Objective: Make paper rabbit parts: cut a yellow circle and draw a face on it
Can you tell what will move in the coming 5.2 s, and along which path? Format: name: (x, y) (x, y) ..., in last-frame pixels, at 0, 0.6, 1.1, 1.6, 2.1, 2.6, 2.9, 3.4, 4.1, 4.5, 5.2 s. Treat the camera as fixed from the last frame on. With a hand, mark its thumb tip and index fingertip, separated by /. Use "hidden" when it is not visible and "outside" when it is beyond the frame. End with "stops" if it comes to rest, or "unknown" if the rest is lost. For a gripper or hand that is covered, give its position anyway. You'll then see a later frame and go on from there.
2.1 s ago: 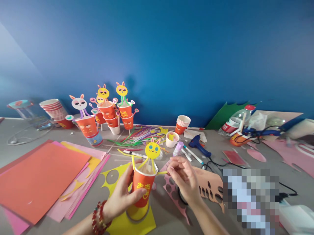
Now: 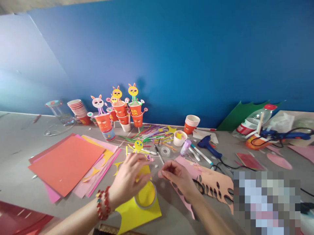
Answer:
left hand: (148, 172)/(149, 164) (160, 173)/(160, 176) (157, 173)/(158, 177) (159, 174)/(158, 178) (157, 175)/(159, 178) (157, 174)/(159, 177) (157, 174)/(159, 178) (157, 175)/(158, 179) (158, 175)/(158, 178) (158, 172)/(158, 176) (160, 169)/(159, 172)
right hand: (162, 170)/(164, 171) (167, 169)/(167, 171) (165, 172)/(162, 175) (165, 173)/(163, 175) (166, 173)/(164, 178) (165, 172)/(163, 175) (165, 173)/(163, 176) (165, 174)/(163, 176) (165, 174)/(163, 177) (170, 168)/(170, 173) (166, 170)/(166, 173)

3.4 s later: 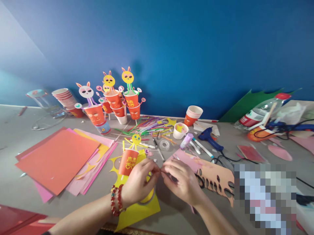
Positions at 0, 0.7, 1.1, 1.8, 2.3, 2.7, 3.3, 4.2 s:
left hand: (156, 173)/(157, 177) (158, 172)/(158, 176) (157, 169)/(157, 174) (160, 167)/(158, 169) (160, 167)/(156, 170) (161, 167)/(157, 169) (160, 168)/(156, 169) (125, 144)/(121, 135)
right hand: (165, 171)/(162, 174) (165, 171)/(163, 175) (170, 165)/(170, 170) (166, 168)/(166, 171) (163, 167)/(165, 171) (163, 168)/(166, 173) (163, 167)/(164, 169) (165, 165)/(168, 170)

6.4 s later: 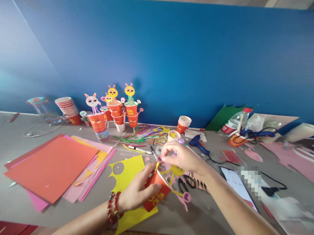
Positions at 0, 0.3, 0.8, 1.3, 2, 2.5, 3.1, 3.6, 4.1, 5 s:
red paper cup puppet with yellow rabbit face: (160, 185) (159, 185) (158, 185) (159, 188) (158, 187) (158, 187) (158, 186) (155, 182) (150, 163) (150, 168)
small pink paper paw with purple heart: (159, 159) (159, 159) (158, 159) (160, 161) (159, 160) (159, 161) (158, 161) (154, 156) (135, 147) (134, 155)
left hand: (159, 183)/(162, 163) (158, 185)/(160, 163) (158, 184)/(161, 163) (159, 187)/(163, 168) (158, 187)/(162, 165) (158, 189)/(162, 169) (158, 187)/(161, 168) (154, 180)/(156, 161) (145, 165)/(145, 150) (136, 154)/(142, 152)
right hand: (163, 157)/(165, 160) (162, 157)/(163, 159) (158, 157)/(163, 159) (158, 162)/(162, 162) (157, 164)/(161, 164) (159, 166)/(162, 164) (157, 162)/(161, 164) (168, 139)/(163, 137) (162, 167)/(158, 155) (151, 178)/(151, 167)

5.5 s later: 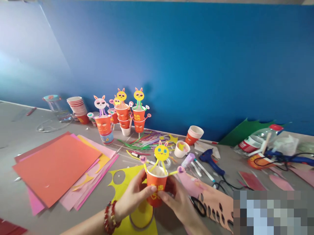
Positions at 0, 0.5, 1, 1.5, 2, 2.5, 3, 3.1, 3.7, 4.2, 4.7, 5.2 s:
red paper cup puppet with yellow rabbit face: (157, 180) (152, 171) (156, 174) (149, 166) (148, 166) (152, 171) (150, 170) (153, 174) (153, 174) (154, 173) (154, 168) (154, 168)
small pink paper paw with purple heart: (143, 159) (140, 153) (142, 156) (134, 151) (130, 150) (135, 153) (133, 152) (135, 154) (136, 155) (135, 154) (137, 151) (137, 152)
left hand: (155, 186)/(157, 169) (148, 173)/(152, 166) (153, 183)/(154, 166) (148, 174)/(148, 162) (147, 175)/(147, 159) (149, 180)/(150, 162) (148, 183)/(151, 164) (149, 185)/(152, 164) (148, 186)/(151, 162) (151, 185)/(155, 166) (152, 183)/(154, 167) (153, 182)/(154, 165)
right hand: (159, 189)/(157, 178) (158, 193)/(157, 176) (159, 189)/(157, 174) (152, 193)/(150, 194) (150, 192)/(149, 202) (150, 192)/(149, 198) (150, 193)/(150, 201) (151, 193)/(151, 200) (152, 192)/(153, 198) (153, 192)/(153, 201) (154, 189)/(152, 198) (157, 185)/(155, 193)

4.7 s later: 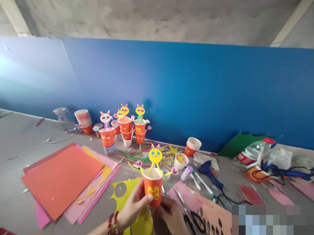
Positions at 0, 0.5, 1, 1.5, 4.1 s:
red paper cup puppet with yellow rabbit face: (154, 181) (153, 180) (158, 183) (155, 181) (192, 207)
small pink paper paw with purple heart: (138, 164) (138, 165) (139, 168) (140, 170) (181, 171)
left hand: (151, 196)/(154, 180) (153, 195)/(154, 178) (155, 202)/(156, 179) (156, 201)/(155, 180) (178, 221)/(199, 214)
right hand: (154, 202)/(152, 211) (157, 198)/(155, 206) (159, 200)/(158, 190) (159, 199)/(160, 187) unknown

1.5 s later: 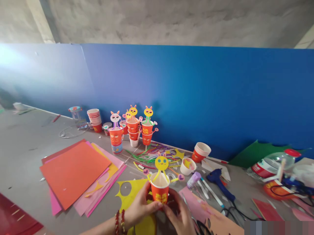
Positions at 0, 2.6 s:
red paper cup puppet with yellow rabbit face: (160, 183) (200, 215)
small pink paper paw with purple heart: (146, 171) (188, 176)
left hand: (161, 204)/(160, 183) (184, 227)/(207, 224)

